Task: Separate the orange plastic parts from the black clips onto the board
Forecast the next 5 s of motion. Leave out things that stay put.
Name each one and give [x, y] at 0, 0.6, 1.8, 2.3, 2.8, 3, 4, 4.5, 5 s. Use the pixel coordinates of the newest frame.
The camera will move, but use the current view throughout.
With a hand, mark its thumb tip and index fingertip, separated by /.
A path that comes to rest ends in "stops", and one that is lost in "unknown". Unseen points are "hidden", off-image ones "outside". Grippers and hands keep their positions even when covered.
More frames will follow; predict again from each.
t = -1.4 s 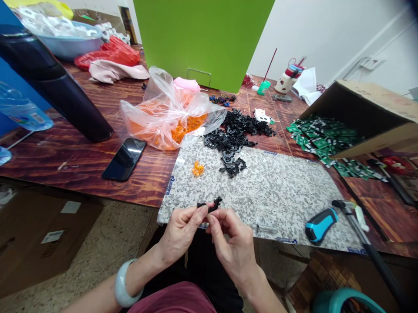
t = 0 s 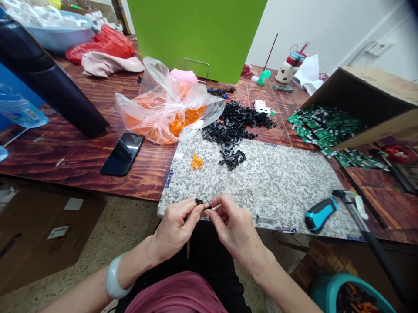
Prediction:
black plastic clip: [201, 203] [203, 213] [204, 199] [203, 196] [204, 196] [204, 196] [200, 207] [201, 216] [204, 216]
left hand: [201, 208]/[202, 223] [203, 211]/[205, 225] [205, 203]/[210, 210] [203, 199]/[209, 206] [202, 200]/[208, 208] [202, 200]/[209, 208] [200, 211]/[200, 226] [203, 221]/[199, 240] [205, 214]/[201, 230]
right hand: [210, 212]/[209, 210] [209, 224]/[214, 217] [213, 206]/[210, 196] [209, 208]/[205, 206] [206, 209]/[202, 213] [206, 210]/[202, 213] [210, 213]/[210, 219] [205, 227]/[204, 215] [209, 228]/[207, 220]

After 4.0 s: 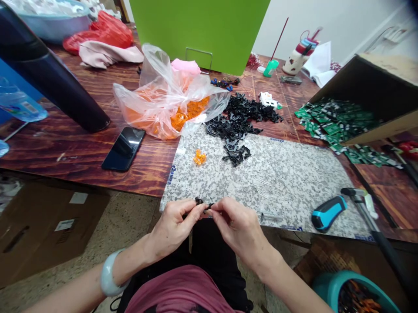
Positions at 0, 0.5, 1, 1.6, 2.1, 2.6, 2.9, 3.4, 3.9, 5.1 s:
black plastic clip: [203, 204] [204, 214] [208, 214] [206, 207] [206, 206] [205, 205] [203, 202] [207, 200] [206, 202] [208, 205]
left hand: [203, 208]/[203, 223] [206, 219]/[202, 237] [208, 211]/[204, 228] [204, 207]/[205, 222] [206, 209]/[212, 213] [208, 208]/[215, 218] [209, 206]/[217, 214] [208, 204]/[212, 215] [206, 206]/[207, 222] [209, 208]/[209, 225]
right hand: [213, 210]/[213, 217] [209, 225]/[207, 212] [212, 226]/[210, 218] [208, 220]/[212, 205] [211, 213]/[213, 202] [216, 212]/[210, 200] [217, 210]/[210, 202] [213, 213]/[208, 217] [212, 215]/[206, 223] [218, 215]/[217, 220]

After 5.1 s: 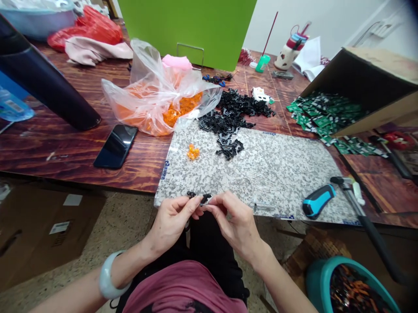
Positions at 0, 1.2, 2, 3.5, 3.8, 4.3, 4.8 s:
black plastic clip: [201, 197] [205, 213] [205, 211] [201, 198] [199, 186] [193, 181] [193, 180]
left hand: [202, 200]/[203, 216] [206, 215]/[203, 233] [206, 212]/[203, 229] [198, 203]/[197, 221] [192, 182]/[197, 199] [190, 184]/[194, 193] [190, 183]/[193, 191]
right hand: [211, 206]/[210, 210] [212, 221]/[210, 213] [213, 220]/[211, 214] [208, 201]/[203, 209] [221, 156]/[217, 156] [196, 148]/[197, 152] [202, 146]/[199, 146]

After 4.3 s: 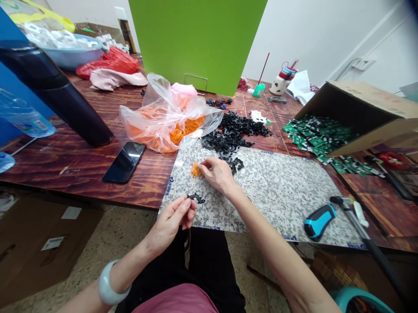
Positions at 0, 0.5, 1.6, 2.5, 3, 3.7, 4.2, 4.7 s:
black plastic clip: [197, 198] [197, 197] [195, 197] [196, 201] [197, 202] [205, 220] [224, 240] hidden
small orange plastic part: hidden [201, 163] [214, 191] [198, 204] [198, 205] [206, 222] [222, 244] hidden
left hand: [194, 201]/[197, 210] [194, 200]/[196, 208] [199, 204]/[198, 209] [198, 210]/[199, 221] [197, 210]/[200, 221] [201, 228]/[205, 234] [209, 247]/[218, 233] unknown
right hand: [199, 165]/[201, 169] [206, 165]/[202, 165] [220, 190]/[220, 192] [205, 204]/[202, 204] [204, 207]/[203, 202] [208, 226]/[206, 223] [232, 246]/[229, 241] outside

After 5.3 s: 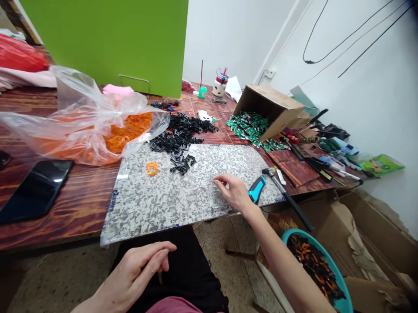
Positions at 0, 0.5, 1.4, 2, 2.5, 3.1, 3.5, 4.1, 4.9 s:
black plastic clip: hidden hidden [160, 206] [157, 208] [160, 208] [159, 209] [157, 210] [153, 221] [154, 227]
left hand: [164, 251]/[177, 250] [159, 247]/[172, 246] [155, 210]/[164, 207] [151, 212]/[164, 211] [156, 213]/[167, 223] [156, 216]/[168, 220] [153, 216]/[165, 218] [152, 227]/[157, 243] [150, 230]/[160, 236]
right hand: [217, 182]/[214, 183] [193, 156]/[191, 155] [197, 183]/[196, 187] [207, 182]/[208, 185] [165, 219]/[159, 220] [162, 223]/[156, 226] [160, 227]/[154, 225] [163, 226]/[163, 223] [160, 239]/[170, 228]

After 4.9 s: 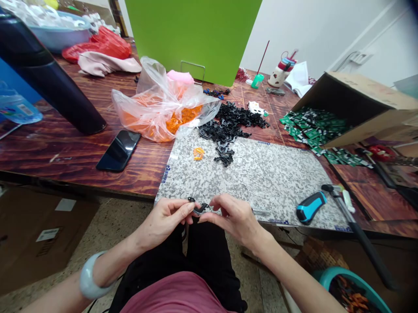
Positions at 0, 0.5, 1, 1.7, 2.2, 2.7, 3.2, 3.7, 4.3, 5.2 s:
black plastic clip: [198, 206] [198, 205] [195, 207] [194, 207] [196, 203] [196, 203] [196, 214] [196, 218] [197, 210] [196, 196]
left hand: [195, 207]/[201, 216] [195, 207]/[192, 224] [193, 210]/[183, 228] [195, 212]/[185, 228] [194, 207]/[194, 220] [194, 208]/[190, 223] [193, 218]/[191, 233] [196, 222]/[196, 237] [195, 213]/[193, 226] [196, 201]/[203, 211]
right hand: [203, 219]/[211, 212] [202, 213]/[200, 208] [201, 217]/[199, 216] [200, 218]/[201, 217] [198, 217]/[200, 204] [197, 214]/[198, 208] [196, 225]/[202, 224] [197, 226]/[206, 232] [201, 219]/[200, 213] [205, 193]/[201, 192]

